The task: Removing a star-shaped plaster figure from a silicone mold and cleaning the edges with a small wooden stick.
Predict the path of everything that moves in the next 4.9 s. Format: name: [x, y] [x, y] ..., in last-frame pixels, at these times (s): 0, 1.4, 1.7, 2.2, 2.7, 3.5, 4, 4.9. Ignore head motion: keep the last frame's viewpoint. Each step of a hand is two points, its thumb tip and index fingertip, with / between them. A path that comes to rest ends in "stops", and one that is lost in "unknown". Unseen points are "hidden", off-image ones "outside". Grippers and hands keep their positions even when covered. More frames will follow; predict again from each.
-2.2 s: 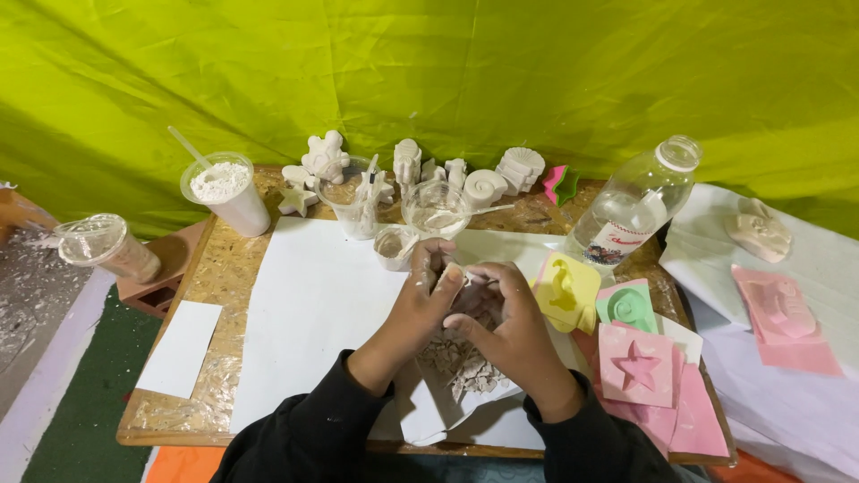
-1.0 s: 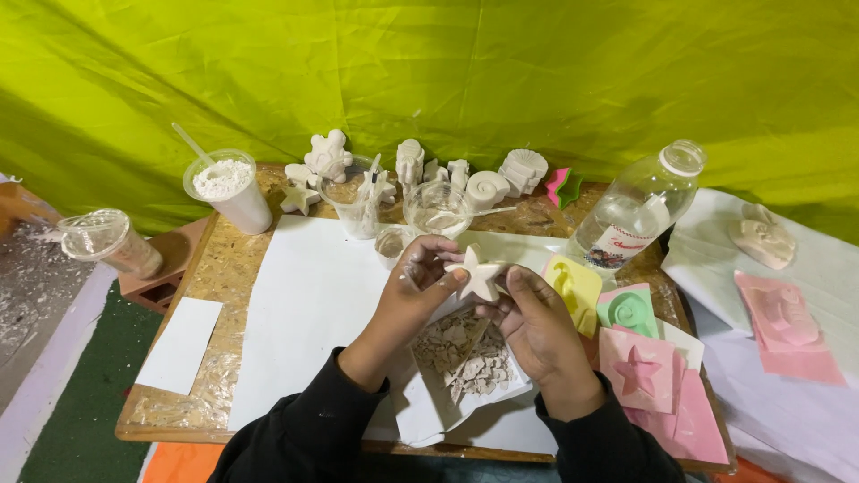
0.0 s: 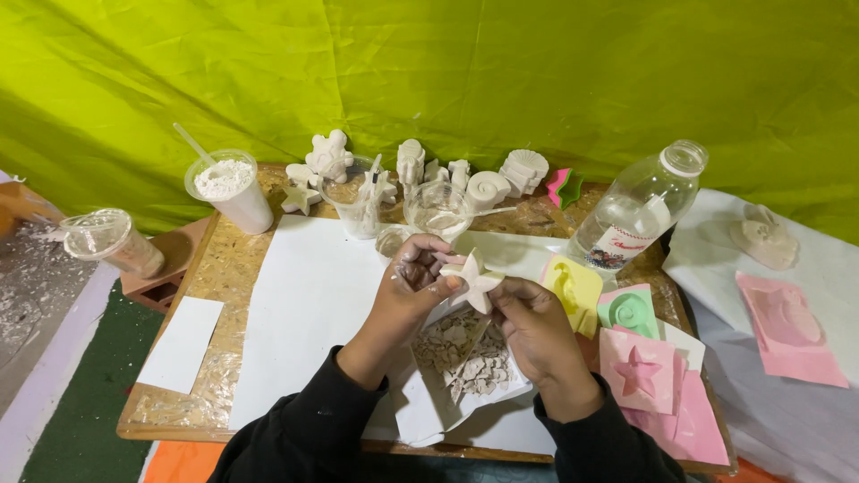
white plaster star figure: [474, 280] [479, 285] [479, 285] [479, 290] [478, 278] [322, 130] [317, 112] [366, 163]
left hand: [461, 281]/[446, 248] [474, 295]/[454, 259] [475, 296]/[456, 257] [465, 283]/[462, 256] [474, 297]/[465, 246] [320, 142]/[299, 124] [317, 115]/[300, 113] [363, 161]/[343, 167]
right hand: [495, 290]/[493, 296] [519, 276]/[504, 286] [512, 274]/[494, 288] [503, 281]/[496, 292] [484, 295]/[493, 268] [480, 308]/[488, 274] [471, 307]/[478, 274] [466, 310]/[465, 285]

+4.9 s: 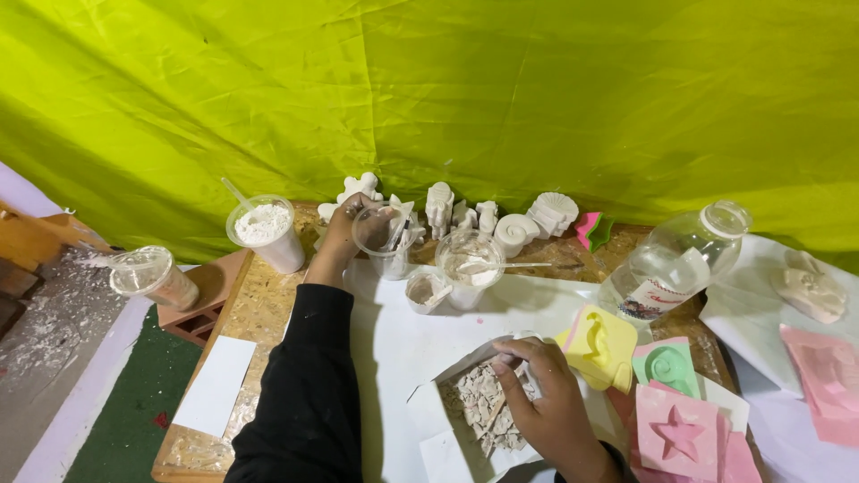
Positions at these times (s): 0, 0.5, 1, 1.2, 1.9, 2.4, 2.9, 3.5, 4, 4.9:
clear plastic cup holding tools: [385, 240] [385, 240] [385, 240] [386, 232] [339, 252] [349, 221] [359, 207] [364, 215] stops
small plaster-crusted mixing cup: [427, 293] [427, 293] [427, 293] [427, 293] [427, 293] [427, 293] [427, 293] [427, 293] [427, 293] [433, 320]
plaster-coated wooden sticks: [439, 294] [439, 294] [439, 294] [439, 294] [439, 294] [439, 294] [439, 294] [439, 294] [446, 303] [460, 322]
left hand: [394, 211]/[375, 215] [390, 211]/[390, 209] [378, 199]/[377, 178] [405, 259]/[386, 180] [293, 243]/[317, 231] [298, 218]/[317, 196] [322, 195]/[330, 172] [351, 168]/[340, 153] [446, 308]/[427, 237] [451, 361]/[459, 323]
right hand: [499, 370]/[497, 344] [496, 369]/[493, 345] [498, 369]/[496, 341] [498, 367]/[498, 340] [497, 368]/[498, 339] [498, 365]/[502, 336] [495, 367]/[496, 336] [500, 366]/[501, 337] [507, 364]/[506, 337] [527, 351]/[530, 331]

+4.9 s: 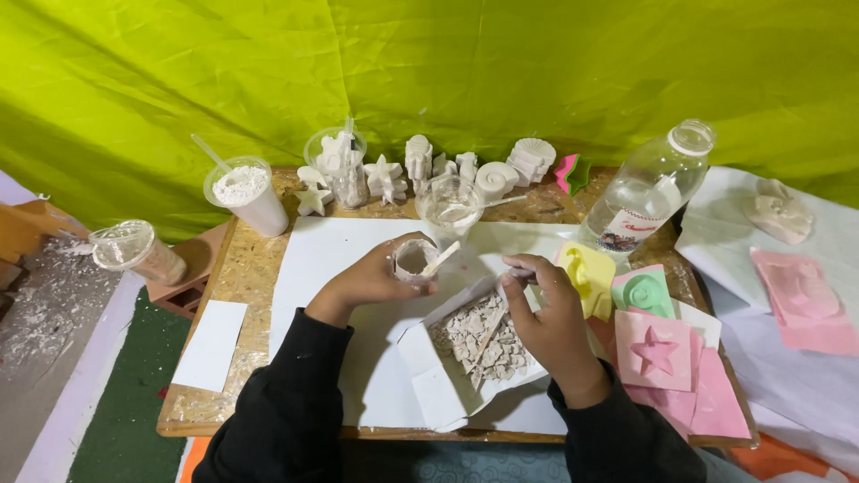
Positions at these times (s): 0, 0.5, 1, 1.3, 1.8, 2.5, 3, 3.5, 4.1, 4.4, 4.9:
small plaster-crusted mixing cup: [415, 262] [450, 298] [452, 303] [465, 313] [475, 327] [476, 336] [476, 346] [476, 342] [475, 347] stops
plaster-coated wooden sticks: [440, 259] [482, 302] [475, 281] [484, 288] [507, 335] [499, 334] [508, 339] [507, 329] [515, 328] [513, 333] [510, 333]
left hand: [434, 297]/[440, 262] [470, 328]/[479, 291] [464, 323]/[479, 293] [479, 348]/[496, 297] [488, 364]/[489, 312] [488, 370]/[500, 324] [491, 355]/[501, 345] [494, 358]/[499, 333] [490, 345]/[491, 342] [489, 350]/[488, 338] [488, 347]/[477, 338]
right hand: [505, 280]/[508, 262] [511, 286]/[514, 267] [522, 306]/[522, 291] [516, 314]/[518, 287] [503, 333]/[496, 325] [511, 345]/[497, 339] [514, 341]/[500, 346] [517, 329]/[506, 324] [528, 328]/[519, 321] [520, 329]/[514, 329] [518, 328]/[509, 330]

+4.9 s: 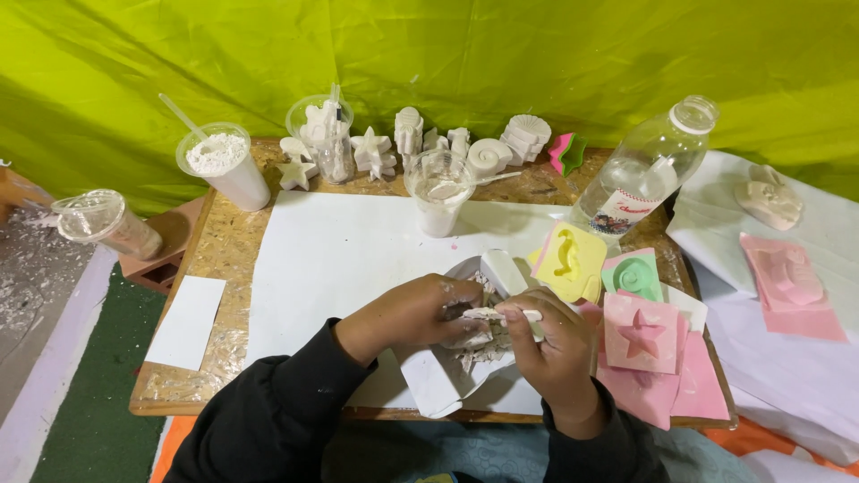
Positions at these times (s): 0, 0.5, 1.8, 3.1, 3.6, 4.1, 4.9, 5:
left hand: [478, 328]/[467, 318] [479, 331]/[486, 319] [481, 330]/[490, 319] [467, 321]/[479, 311] [475, 327]/[481, 310] [477, 331]/[477, 312] [471, 321]/[468, 310] [473, 323]/[463, 309]
right hand: [511, 308]/[501, 311] [523, 308]/[510, 307] [517, 318]/[505, 306] [509, 326]/[503, 314] [509, 321]/[514, 312] [511, 313]/[520, 310] [512, 311]/[515, 304] [511, 310]/[515, 304]

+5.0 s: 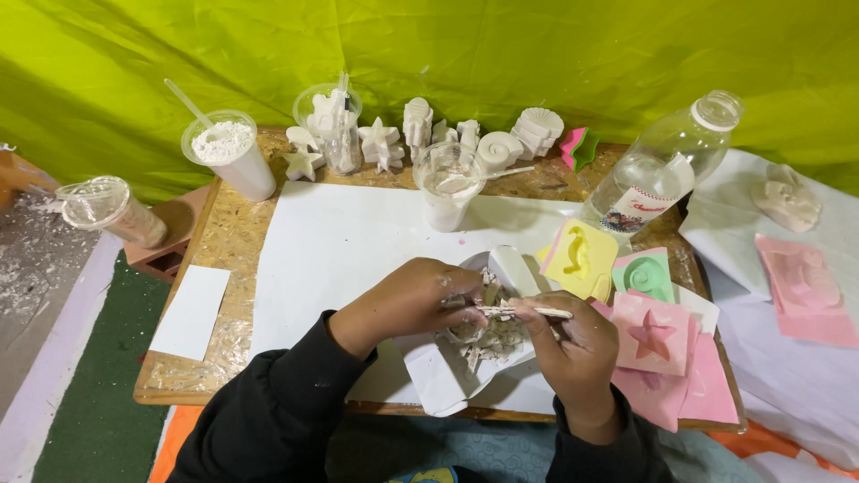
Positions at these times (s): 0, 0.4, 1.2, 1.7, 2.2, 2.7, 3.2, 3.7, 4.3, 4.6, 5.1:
small plaster-crusted mixing cup: [466, 326] [462, 322] [472, 327] [471, 327] [471, 327] [469, 328] [470, 329] [473, 322] [467, 282] [473, 284] [478, 297]
plaster-coated wooden sticks: [522, 311] [526, 305] [523, 307] [518, 312] [528, 310] [533, 314] [537, 320] [534, 300] [519, 338] stops
left hand: [481, 320]/[472, 305] [477, 307]/[478, 308] [485, 313]/[495, 303] [487, 320]/[489, 305] [489, 322]/[493, 302] [483, 310]/[489, 299] [489, 330]/[501, 306] [469, 364]/[496, 280] [488, 315]/[489, 268] [494, 319]/[487, 264] [500, 320]/[497, 283]
right hand: [522, 309]/[526, 302] [532, 306]/[528, 297] [510, 312]/[516, 296] [513, 318]/[521, 306] [522, 314]/[543, 311] [529, 316]/[547, 316] [536, 323]/[546, 322] [524, 296]/[528, 292] [479, 347]/[514, 293] [487, 326]/[510, 291] [482, 323]/[506, 293]

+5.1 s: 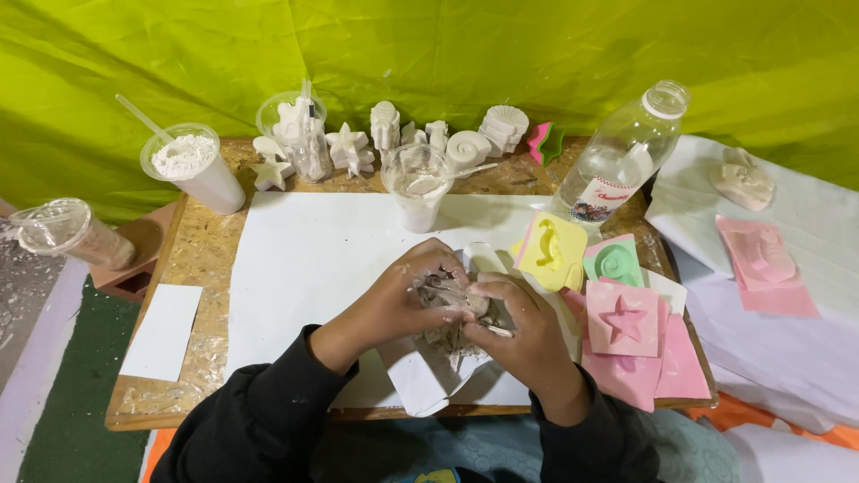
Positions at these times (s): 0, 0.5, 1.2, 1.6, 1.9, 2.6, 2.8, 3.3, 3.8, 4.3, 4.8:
small plaster-crusted mixing cup: [450, 295] [456, 273] [455, 291] [454, 287] [462, 298] [458, 305] [451, 305] [434, 296] [436, 292] [448, 277] [442, 292]
plaster-coated wooden sticks: [498, 330] [486, 338] [492, 335] [496, 333] [499, 331] [502, 332] [472, 344] stops
left hand: [471, 316]/[466, 280] [471, 288]/[462, 219] [470, 309]/[475, 293] [468, 287]/[480, 257] [458, 319]/[480, 255] [470, 334]/[481, 288] [472, 328]/[475, 282] [461, 316]/[467, 293] [474, 310]/[467, 297] [452, 292]/[447, 260] [453, 328]/[466, 265]
right hand: [456, 321]/[477, 289] [449, 341]/[483, 267] [461, 322]/[473, 297] [453, 325]/[475, 271] [454, 330]/[475, 282] [463, 312]/[469, 290] [462, 348]/[473, 284] [529, 324]/[491, 282] [514, 313]/[487, 281] [465, 308]/[486, 273] [470, 300]/[471, 286]

